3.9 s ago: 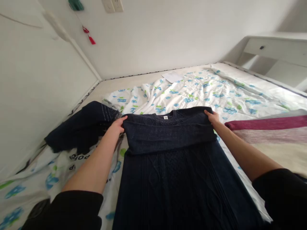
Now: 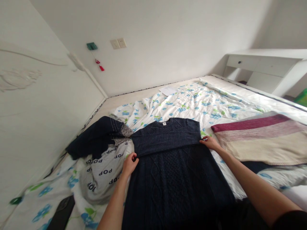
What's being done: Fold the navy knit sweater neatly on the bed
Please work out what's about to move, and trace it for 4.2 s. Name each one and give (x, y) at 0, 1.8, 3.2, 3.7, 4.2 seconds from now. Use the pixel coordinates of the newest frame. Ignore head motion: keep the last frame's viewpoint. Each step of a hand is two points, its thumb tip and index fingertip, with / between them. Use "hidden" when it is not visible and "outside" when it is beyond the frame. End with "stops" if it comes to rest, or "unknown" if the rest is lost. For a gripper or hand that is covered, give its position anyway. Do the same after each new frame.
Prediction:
navy cable-knit sweater: (173, 169) (171, 159) (168, 156) (171, 167) (171, 166)
left hand: (137, 158)/(136, 158) (133, 110)/(131, 111) (142, 172)/(140, 171) (137, 190)/(132, 180) (156, 209)/(163, 204)
right hand: (200, 141)/(202, 141) (191, 103)/(193, 104) (201, 154)/(204, 156) (219, 165)/(223, 165) (205, 180)/(197, 175)

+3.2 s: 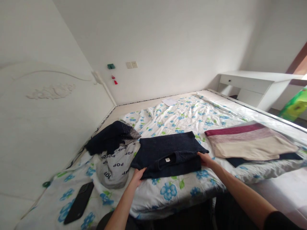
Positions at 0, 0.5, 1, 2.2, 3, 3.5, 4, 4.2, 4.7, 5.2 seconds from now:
navy cable-knit sweater: (169, 153) (172, 160) (172, 159) (172, 161) (173, 162) (174, 161) (172, 161) (171, 160) (173, 162) (174, 166)
left hand: (149, 164)/(146, 164) (145, 176)/(141, 169) (159, 190)/(164, 187) (141, 161)/(138, 161) unknown
right hand: (196, 153)/(198, 155) (210, 161)/(212, 161) (197, 170)/(191, 166) (204, 149)/(206, 149) (196, 143)/(198, 143) (197, 139)/(199, 139) (202, 156)/(209, 158) (204, 169)/(210, 169) (206, 174)/(213, 173) (211, 172)/(220, 171)

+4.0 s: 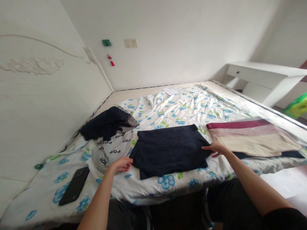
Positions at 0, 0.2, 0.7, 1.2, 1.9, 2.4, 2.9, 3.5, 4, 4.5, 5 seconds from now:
navy cable-knit sweater: (170, 150) (169, 149) (172, 152) (172, 156) stops
left hand: (137, 160)/(131, 162) (140, 175)/(133, 179) (148, 181)/(136, 184) (145, 184)/(134, 188) (166, 184)/(170, 181) (157, 145)/(157, 139) (152, 142)/(149, 136) stops
right hand: (201, 148)/(207, 150) (202, 161)/(209, 161) (204, 165)/(211, 165) (209, 164)/(218, 164) (185, 179)/(183, 177) (181, 171)/(181, 172) (160, 146)/(159, 140) (163, 139)/(166, 132) (190, 132)/(192, 129) (192, 128)/(194, 129) (199, 130)/(202, 129)

